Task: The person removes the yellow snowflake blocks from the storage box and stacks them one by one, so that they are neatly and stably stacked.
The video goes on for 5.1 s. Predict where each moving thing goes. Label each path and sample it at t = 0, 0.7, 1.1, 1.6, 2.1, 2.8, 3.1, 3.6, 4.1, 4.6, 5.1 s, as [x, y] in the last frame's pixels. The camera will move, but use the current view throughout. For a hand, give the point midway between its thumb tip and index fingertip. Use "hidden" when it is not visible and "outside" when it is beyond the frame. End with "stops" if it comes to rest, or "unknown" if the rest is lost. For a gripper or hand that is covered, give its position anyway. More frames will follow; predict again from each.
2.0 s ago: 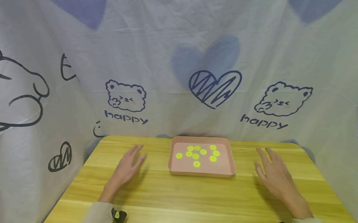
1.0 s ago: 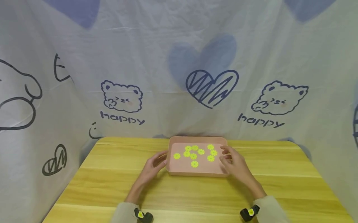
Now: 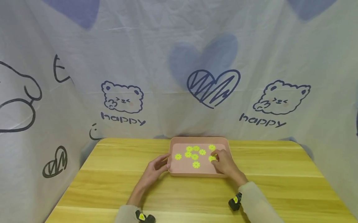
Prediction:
yellow snowflake block: [212, 159] [213, 158] [214, 156] [216, 157] [216, 161] [212, 172] [211, 176] [205, 183] [201, 190] stops
right hand: [209, 156] [211, 152] [211, 152] [214, 155] [212, 159] [208, 170] [206, 174] [201, 180] [198, 187] stops

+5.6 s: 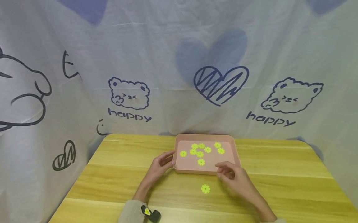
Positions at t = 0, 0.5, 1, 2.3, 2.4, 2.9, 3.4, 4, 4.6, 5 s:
yellow snowflake block: [221, 151] [221, 151] [221, 151] [221, 151] [221, 151] [222, 151] [229, 146] [231, 149] [229, 157] [226, 160]
right hand: [213, 167] [222, 151] [223, 145] [217, 150] [217, 150] [219, 148] [225, 143] [227, 145] [224, 154] [221, 158]

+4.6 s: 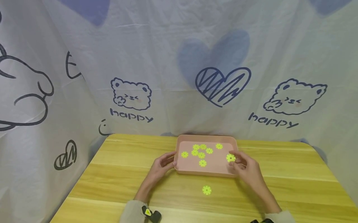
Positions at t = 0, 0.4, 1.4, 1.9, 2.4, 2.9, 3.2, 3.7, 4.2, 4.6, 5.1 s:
yellow snowflake block: [230, 158] [227, 162] [219, 169] [214, 176] [210, 182] [208, 188] stops
right hand: [226, 155] [223, 159] [215, 166] [211, 173] [207, 179] [205, 184] [204, 186] stops

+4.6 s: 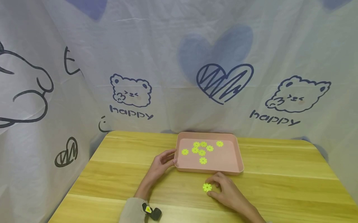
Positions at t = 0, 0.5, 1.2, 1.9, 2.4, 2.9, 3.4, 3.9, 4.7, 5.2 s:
right hand: [203, 184] [203, 185] [203, 184] [214, 165] [221, 148] [218, 142] [217, 141] [216, 144] stops

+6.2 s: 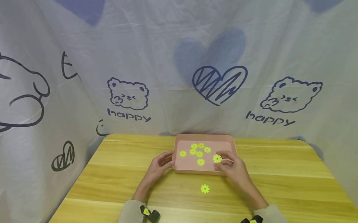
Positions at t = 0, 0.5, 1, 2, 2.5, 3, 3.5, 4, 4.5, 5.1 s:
yellow snowflake block: [217, 159] [216, 164] [216, 169] [211, 176] [207, 182] [206, 187] stops
right hand: [214, 157] [213, 162] [213, 166] [207, 173] [204, 179] [203, 184] stops

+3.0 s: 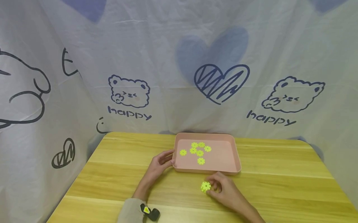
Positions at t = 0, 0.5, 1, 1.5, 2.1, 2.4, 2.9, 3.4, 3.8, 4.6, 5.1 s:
right hand: [204, 183] [203, 184] [202, 184] [202, 184] [202, 184] [202, 184] [202, 184] [203, 184] [208, 171] [212, 149] [208, 146]

